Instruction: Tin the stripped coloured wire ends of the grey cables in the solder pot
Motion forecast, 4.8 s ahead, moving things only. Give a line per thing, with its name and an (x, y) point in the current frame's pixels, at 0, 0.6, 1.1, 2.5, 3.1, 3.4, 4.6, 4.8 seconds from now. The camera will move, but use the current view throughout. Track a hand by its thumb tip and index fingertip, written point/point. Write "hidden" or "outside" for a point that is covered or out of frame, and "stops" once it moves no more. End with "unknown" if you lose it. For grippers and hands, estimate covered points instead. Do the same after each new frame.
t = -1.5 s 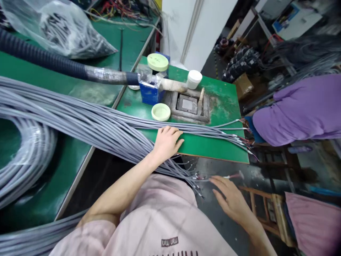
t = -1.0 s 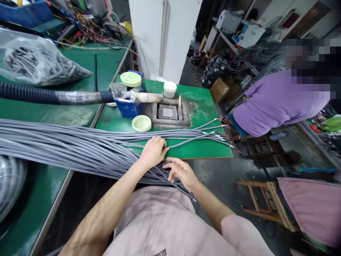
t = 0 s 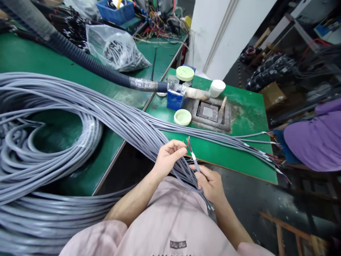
grey cable with stripped coloured wire ends: (198, 169) (193, 167) (190, 166) (204, 178) (209, 166) (209, 150) (201, 161) (201, 160)
left hand: (187, 149)/(185, 148) (186, 151)/(186, 150) (184, 148)/(183, 150) (195, 158)/(196, 157) (182, 142)/(181, 143) (183, 144)/(183, 145) (178, 133)/(178, 135) (179, 134)/(179, 135)
right hand: (196, 172)/(188, 167) (192, 171)/(185, 167) (188, 171)/(181, 165) (196, 151)/(189, 151) (196, 133)/(197, 141) (191, 116)/(195, 124) (181, 129)/(182, 135) (182, 125)/(185, 133)

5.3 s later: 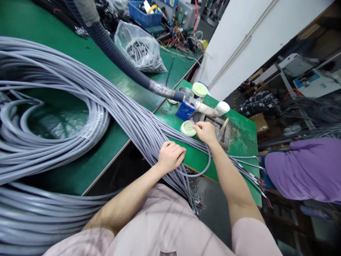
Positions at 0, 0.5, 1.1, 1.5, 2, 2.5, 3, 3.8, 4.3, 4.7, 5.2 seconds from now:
grey cable with stripped coloured wire ends: (209, 159) (211, 157) (216, 157) (215, 157) (219, 157) (211, 160) (219, 156) (215, 156) (217, 166) (203, 180) (206, 180)
left hand: (185, 152)/(186, 152) (184, 152)/(186, 152) (185, 152)/(187, 150) (185, 151)/(187, 151) (184, 151)/(187, 151) (184, 152)/(186, 151) (184, 152)/(186, 151) (184, 152)/(187, 151) (185, 152)/(187, 151) (193, 153)/(192, 150) (198, 157)/(199, 156)
right hand: (193, 125)/(195, 132) (198, 124)/(200, 130) (219, 127)/(219, 132) (218, 129)/(217, 131) (212, 123)/(211, 129) (194, 126)/(193, 130) (218, 124)/(217, 129) (217, 129)/(216, 131) (211, 133)/(211, 140) (193, 148)/(196, 159) (201, 156)/(199, 146)

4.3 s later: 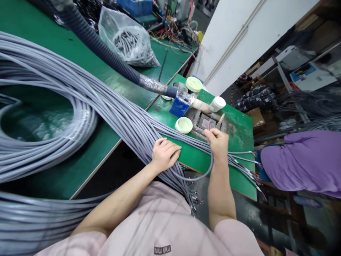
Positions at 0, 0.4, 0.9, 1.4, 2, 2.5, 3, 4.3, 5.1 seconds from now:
grey cable with stripped coloured wire ends: (212, 164) (196, 178) (199, 179) (197, 177) (193, 179) (189, 179) (193, 179) (211, 176) (204, 195)
left hand: (179, 150)/(181, 149) (186, 152)/(185, 148) (191, 155)/(192, 154) (194, 157)/(194, 156) (189, 158)/(188, 156) (184, 155)/(186, 153) (184, 152)/(186, 148) (172, 143)/(173, 142) (177, 148)/(175, 148)
right hand: (205, 130)/(205, 137) (185, 146)/(189, 157) (195, 154)/(192, 144) (194, 154)/(191, 150) (194, 154)/(189, 156) (192, 160)/(188, 158) (184, 166)/(180, 159) (196, 162)/(189, 159) (191, 170)/(182, 171)

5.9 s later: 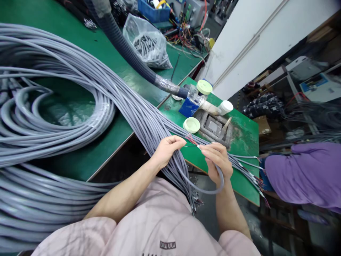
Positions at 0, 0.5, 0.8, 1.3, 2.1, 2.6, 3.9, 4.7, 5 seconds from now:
grey cable with stripped coloured wire ends: (220, 172) (231, 151) (231, 130) (223, 127) (242, 127) (237, 127) (206, 188) (202, 189) (201, 190)
left hand: (187, 142)/(184, 144) (182, 137)/(182, 139) (182, 141)/(183, 141) (181, 141)/(183, 140) (181, 141)/(183, 139) (182, 141)/(183, 140) (200, 160)/(200, 160) (198, 158)/(198, 161) (197, 157)/(196, 163)
right hand: (206, 157)/(200, 152) (213, 136)/(209, 131) (208, 117)/(205, 118) (200, 114)/(199, 116) (227, 115)/(226, 116) (226, 117)/(225, 118) (198, 177)/(196, 174) (198, 179)/(191, 174) (197, 178)/(190, 174)

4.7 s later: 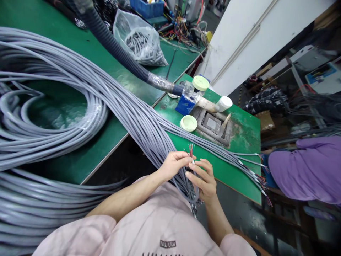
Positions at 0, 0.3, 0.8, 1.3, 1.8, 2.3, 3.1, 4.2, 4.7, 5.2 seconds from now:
grey cable with stripped coloured wire ends: (197, 191) (196, 191) (195, 191) (194, 191) (196, 190) (195, 190) (197, 164) (195, 173) (202, 175) (209, 159)
left hand: (193, 158)/(194, 161) (192, 157)/(192, 163) (191, 156)/(191, 161) (191, 153)/(189, 163) (191, 153)/(190, 160) (190, 152)/(187, 159) (194, 155)/(191, 160) (191, 150)/(188, 150) (190, 152)/(187, 153) (185, 145)/(185, 145)
right hand: (193, 180)/(186, 175) (192, 179)/(184, 175) (192, 179)/(184, 175) (191, 180)/(183, 174) (191, 178)/(186, 175) (190, 178)/(186, 174) (194, 164)/(192, 167) (192, 160)/(188, 165) (190, 155)/(187, 158) (197, 129)/(198, 134)

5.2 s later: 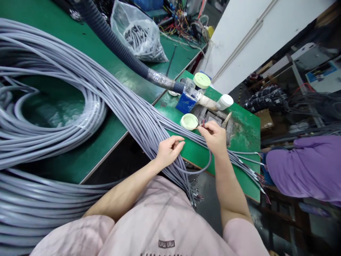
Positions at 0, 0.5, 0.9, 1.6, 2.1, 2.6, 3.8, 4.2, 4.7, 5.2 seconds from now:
grey cable with stripped coloured wire ends: (210, 158) (208, 151) (213, 150) (214, 150) (217, 150) (214, 160) (223, 155) hidden hidden hidden
grey cable with stripped coloured wire ends: hidden hidden hidden hidden hidden hidden hidden (199, 211) (222, 157) (219, 171)
left hand: (185, 144)/(186, 143) (186, 150)/(187, 150) (185, 150)/(187, 150) (186, 149)/(186, 149) (186, 149)/(187, 149) (185, 149)/(187, 149) (197, 145)/(197, 141) (203, 143)/(199, 140) (204, 147)/(200, 145) (202, 167)/(203, 162)
right hand: (199, 128)/(199, 133) (194, 120)/(193, 124) (206, 119)/(205, 123) (218, 124)/(218, 127) (219, 123)/(220, 128) (210, 134)/(207, 138) (216, 217)/(212, 219) (204, 217)/(199, 212) (216, 192)/(209, 179) (215, 174)/(204, 168)

